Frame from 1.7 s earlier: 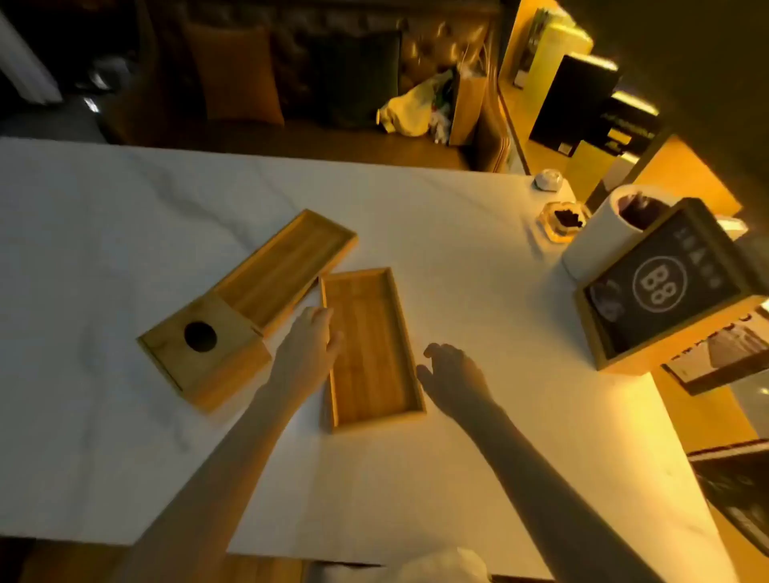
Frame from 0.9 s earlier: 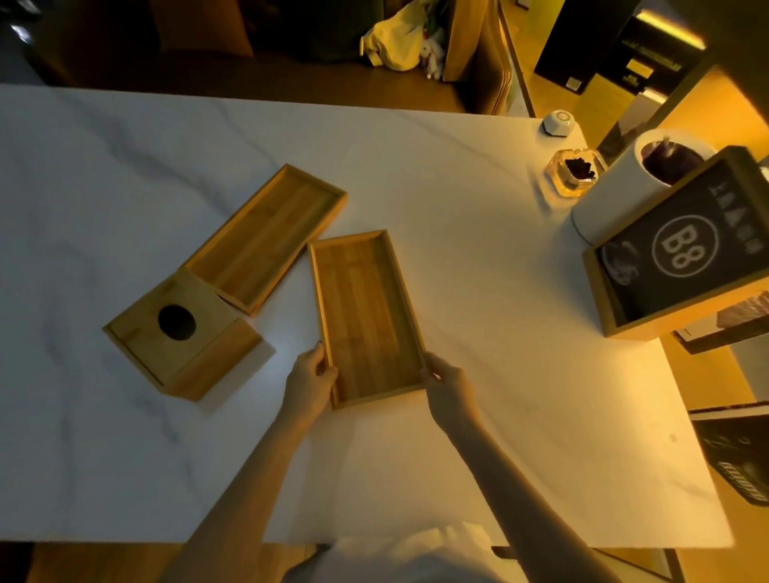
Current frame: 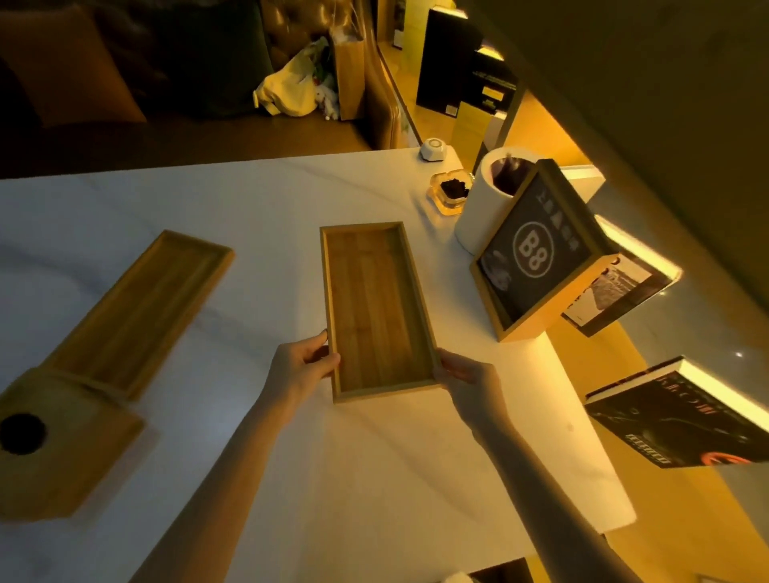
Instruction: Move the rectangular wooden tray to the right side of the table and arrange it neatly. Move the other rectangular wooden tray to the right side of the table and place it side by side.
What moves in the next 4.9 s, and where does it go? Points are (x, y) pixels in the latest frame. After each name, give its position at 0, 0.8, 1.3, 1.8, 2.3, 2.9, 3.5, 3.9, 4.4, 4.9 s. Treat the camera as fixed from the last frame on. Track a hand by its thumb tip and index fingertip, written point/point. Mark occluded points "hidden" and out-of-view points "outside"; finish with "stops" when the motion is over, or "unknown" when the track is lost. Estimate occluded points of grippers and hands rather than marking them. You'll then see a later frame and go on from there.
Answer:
rectangular wooden tray: (376, 308) (432, 283) (432, 281) (433, 278) (438, 279) stops
left hand: (338, 351)/(331, 330) (402, 313)/(395, 298) (404, 314)/(399, 300) (409, 322)/(394, 298) (420, 327)/(401, 302) (421, 332)/(407, 305) (422, 332)/(408, 304) (409, 319)/(402, 324) (241, 299)/(233, 325) (98, 307)/(89, 277)
right hand: (438, 362)/(427, 351) (483, 333)/(476, 319) (482, 329)/(480, 318) (453, 363)/(462, 334) (466, 363)/(473, 341) (475, 362)/(484, 331) (476, 360)/(481, 332) (463, 334)/(464, 324) (307, 280)/(312, 279) (179, 335)/(205, 303)

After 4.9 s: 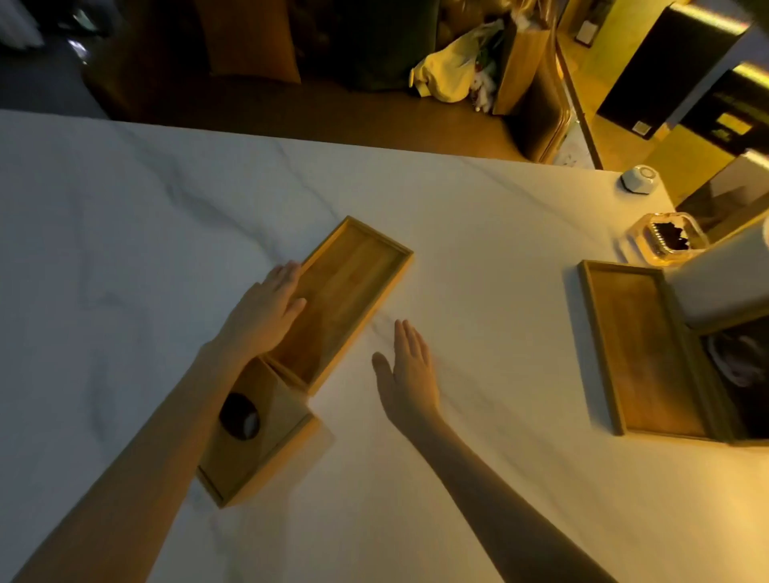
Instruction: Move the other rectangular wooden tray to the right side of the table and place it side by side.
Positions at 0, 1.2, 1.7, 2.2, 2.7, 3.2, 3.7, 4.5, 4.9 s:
rectangular wooden tray: (335, 302) (375, 288) (493, 285) (543, 327) (532, 332) (531, 331) (539, 331) (548, 336) (550, 338)
left hand: (303, 296)/(296, 261) (319, 302)/(329, 279) (449, 323)/(455, 294) (519, 360)/(513, 328) (508, 359)/(501, 331) (501, 364)/(493, 335) (525, 400)/(492, 372) (537, 415)/(507, 384) (539, 417)/(511, 385)
right hand: (379, 348)/(401, 316) (407, 337)/(405, 307) (556, 358)/(555, 319) (614, 397)/(606, 363) (597, 389)/(589, 359) (593, 392)/(590, 360) (567, 463)/(576, 420) (592, 463)/(597, 424) (594, 469)/(603, 423)

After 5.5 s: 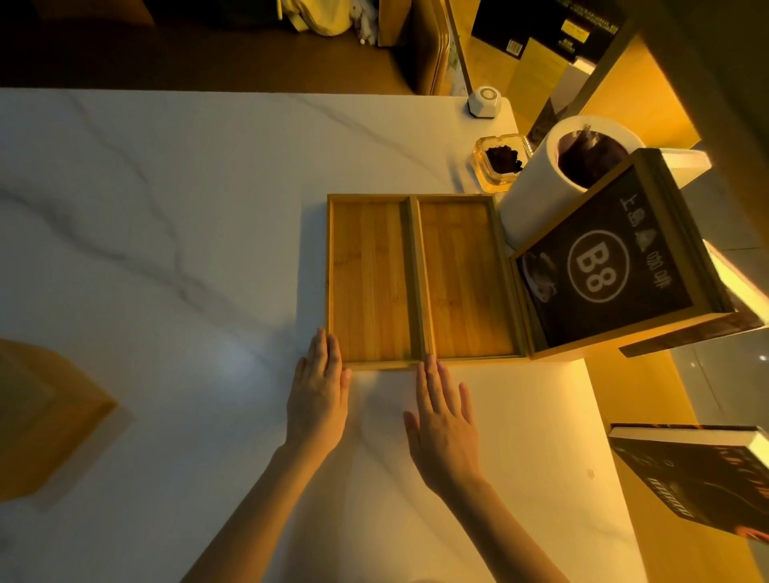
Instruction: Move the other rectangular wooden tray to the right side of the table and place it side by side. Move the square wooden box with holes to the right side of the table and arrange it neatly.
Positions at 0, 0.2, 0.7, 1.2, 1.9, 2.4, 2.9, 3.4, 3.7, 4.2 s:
square wooden box with oval hole: (32, 415) (32, 415) (32, 415) (32, 415) (22, 404) (130, 371) (377, 385) (485, 430) stops
left hand: (350, 371)/(333, 346) (347, 372)/(334, 341) (189, 403)/(202, 415) outside outside (2, 406)/(6, 379) (325, 397)/(317, 370) (456, 435)/(433, 391) (457, 435)/(431, 397) (477, 466)/(437, 397)
right hand: (402, 410)/(420, 373) (407, 402)/(421, 365) (243, 374)/(248, 368) (58, 427)/(85, 381) (8, 431)/(61, 421) (124, 434)/(167, 401) (420, 454)/(440, 414) (543, 491)/(552, 455) (547, 487)/(554, 451) (539, 480)/(555, 441)

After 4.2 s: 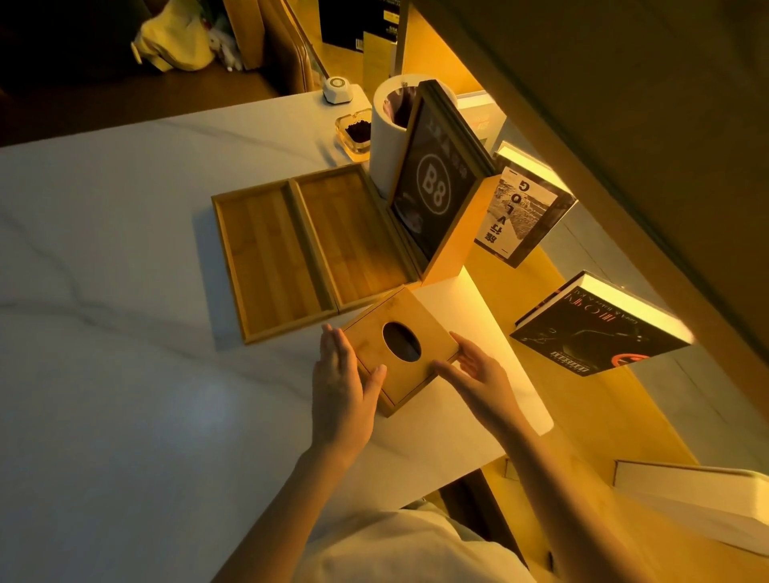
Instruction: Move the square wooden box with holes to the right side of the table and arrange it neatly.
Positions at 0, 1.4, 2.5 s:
square wooden box with oval hole: (398, 347) (415, 329) (452, 302)
left hand: (382, 364)/(336, 321) (406, 369)/(380, 305) (448, 334)/(422, 278)
right hand: (429, 355)/(443, 329) (405, 363)/(446, 333) (448, 333)/(483, 294)

